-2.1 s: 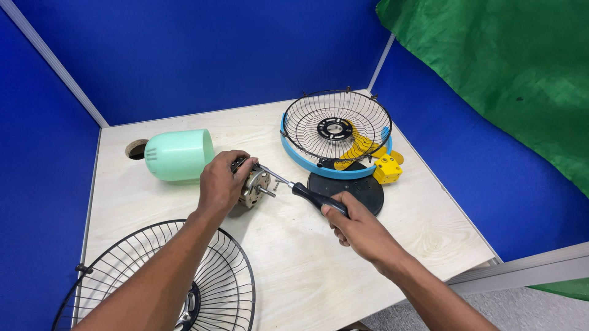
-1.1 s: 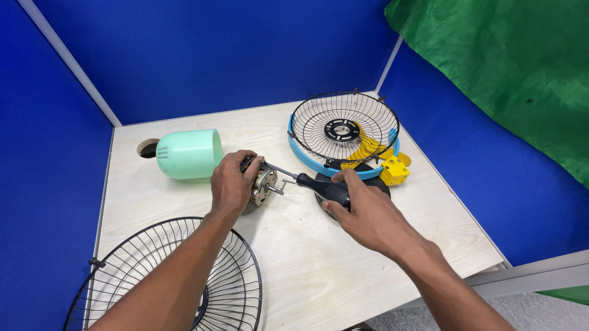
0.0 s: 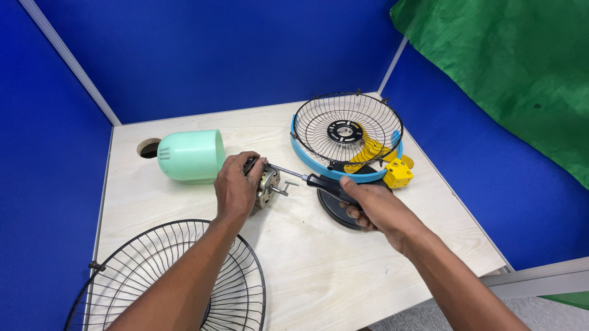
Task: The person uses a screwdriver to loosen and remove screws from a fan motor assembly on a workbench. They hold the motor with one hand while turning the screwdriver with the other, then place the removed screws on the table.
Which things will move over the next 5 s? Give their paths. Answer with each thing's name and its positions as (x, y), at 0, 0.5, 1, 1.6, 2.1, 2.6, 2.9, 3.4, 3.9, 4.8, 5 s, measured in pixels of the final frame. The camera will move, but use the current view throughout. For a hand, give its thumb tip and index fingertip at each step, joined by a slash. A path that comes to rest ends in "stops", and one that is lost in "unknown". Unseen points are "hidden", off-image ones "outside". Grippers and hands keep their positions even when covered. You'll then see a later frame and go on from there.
right hand: (340, 180)/(349, 210) (351, 184)/(343, 203) (347, 199)/(352, 216) (359, 184)/(341, 219) (343, 195)/(348, 217) (358, 183)/(360, 212) (356, 191)/(342, 222) (353, 183)/(343, 218) (354, 185)/(347, 220) (354, 197)/(354, 202) (363, 184)/(357, 211)

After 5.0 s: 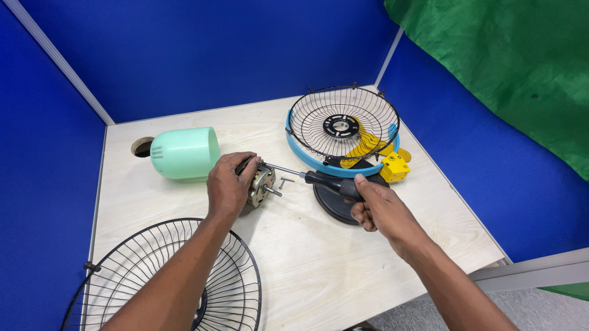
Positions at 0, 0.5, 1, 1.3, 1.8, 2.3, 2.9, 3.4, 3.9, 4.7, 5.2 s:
black-handled screwdriver: (314, 178) (315, 178) (314, 177) (315, 178) (315, 168) (312, 164) (316, 167) (316, 181) (317, 177) (315, 184) (316, 184)
right hand: (358, 179)/(353, 206) (353, 177)/(352, 198) (346, 187)/(346, 185) (358, 169)/(343, 207) (352, 164)/(350, 176) (344, 168)/(342, 164) (349, 160)/(346, 166) (355, 178)/(343, 205) (344, 188)/(349, 183) (344, 191)/(342, 203) (343, 198)/(348, 193)

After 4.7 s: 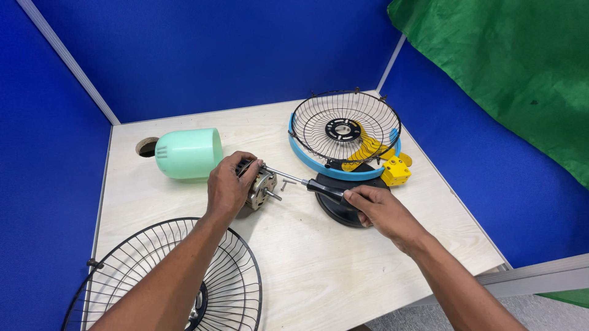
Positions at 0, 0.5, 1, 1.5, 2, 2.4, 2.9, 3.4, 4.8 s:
black-handled screwdriver: (317, 187) (317, 186) (317, 188) (316, 197) (315, 200) (315, 195) (316, 195) (315, 193) (317, 189)
right hand: (345, 193)/(342, 206) (344, 200)/(349, 196) (347, 196)/(342, 203) (343, 212)/(341, 217) (342, 213)/(339, 228) (340, 212)/(341, 217) (350, 196)/(344, 217) (348, 200)/(341, 224) (344, 202)/(350, 203)

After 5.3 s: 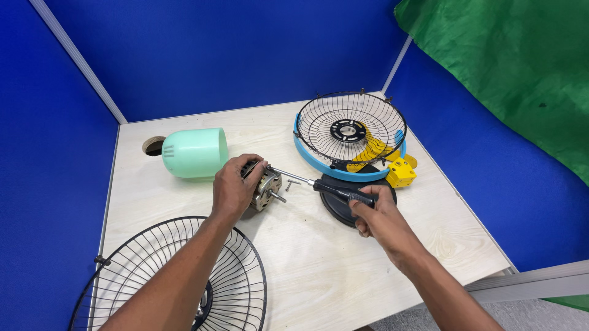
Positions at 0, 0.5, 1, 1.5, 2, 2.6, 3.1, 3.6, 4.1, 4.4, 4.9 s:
right hand: (351, 198)/(358, 196) (353, 200)/(350, 223) (358, 194)/(354, 221) (363, 197)/(350, 223) (360, 192)/(353, 220) (352, 197)/(353, 217) (361, 192)/(360, 219) (361, 194)/(361, 214) (357, 200)/(358, 203) (356, 203)/(352, 225) (352, 201)/(357, 218)

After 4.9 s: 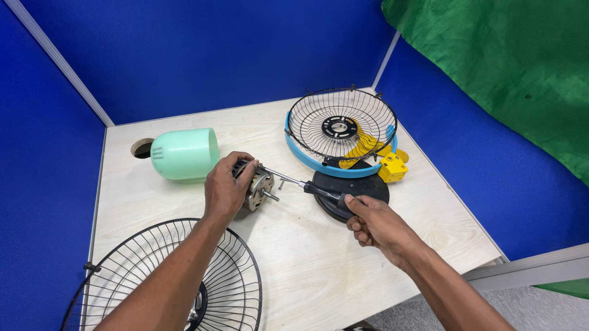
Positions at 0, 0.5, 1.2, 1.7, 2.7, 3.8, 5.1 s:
right hand: (346, 197)/(351, 214) (342, 202)/(334, 210) (330, 210)/(328, 206) (336, 206)/(330, 209) (329, 218)/(331, 209) (331, 219)/(335, 223) (331, 218)/(333, 205)

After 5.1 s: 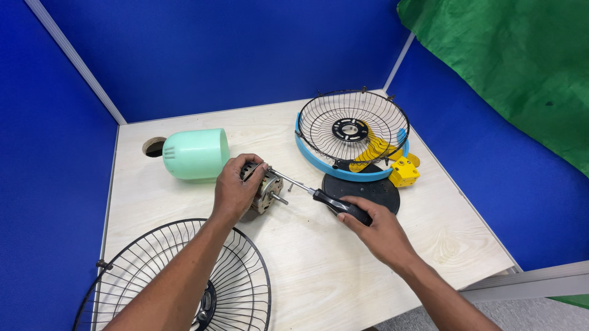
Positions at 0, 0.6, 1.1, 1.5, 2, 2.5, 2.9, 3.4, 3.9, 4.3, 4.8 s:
black-handled screwdriver: (322, 197) (321, 196) (329, 200) (340, 205) (342, 207) (345, 206) (350, 209) (346, 199) (290, 166) (286, 172) (272, 181)
metal fan motor: (264, 188) (265, 188) (270, 195) (278, 197) (280, 194) (280, 194) (280, 194) (274, 196) (279, 190) (275, 190) (268, 188)
mint green plastic motor cover: (196, 154) (196, 154) (196, 154) (196, 154) (196, 154) (185, 150) (206, 141) stops
left hand: (266, 166)/(262, 167) (266, 167)/(262, 167) (271, 175)/(268, 173) (268, 173)/(269, 159) (225, 185)/(238, 177) (228, 199)/(230, 187) (251, 179)/(248, 180) (253, 192)/(248, 186) (272, 184)/(273, 182) (279, 213)/(254, 173) (283, 214)/(248, 176)
right hand: (340, 221)/(341, 208) (338, 218)/(338, 205) (343, 222)/(344, 207) (356, 231)/(358, 218) (359, 232)/(360, 221) (361, 231)/(362, 220) (364, 231)/(365, 223) (365, 215)/(359, 222) (285, 193)/(288, 194) (288, 200)/(295, 199) (286, 204)/(292, 196)

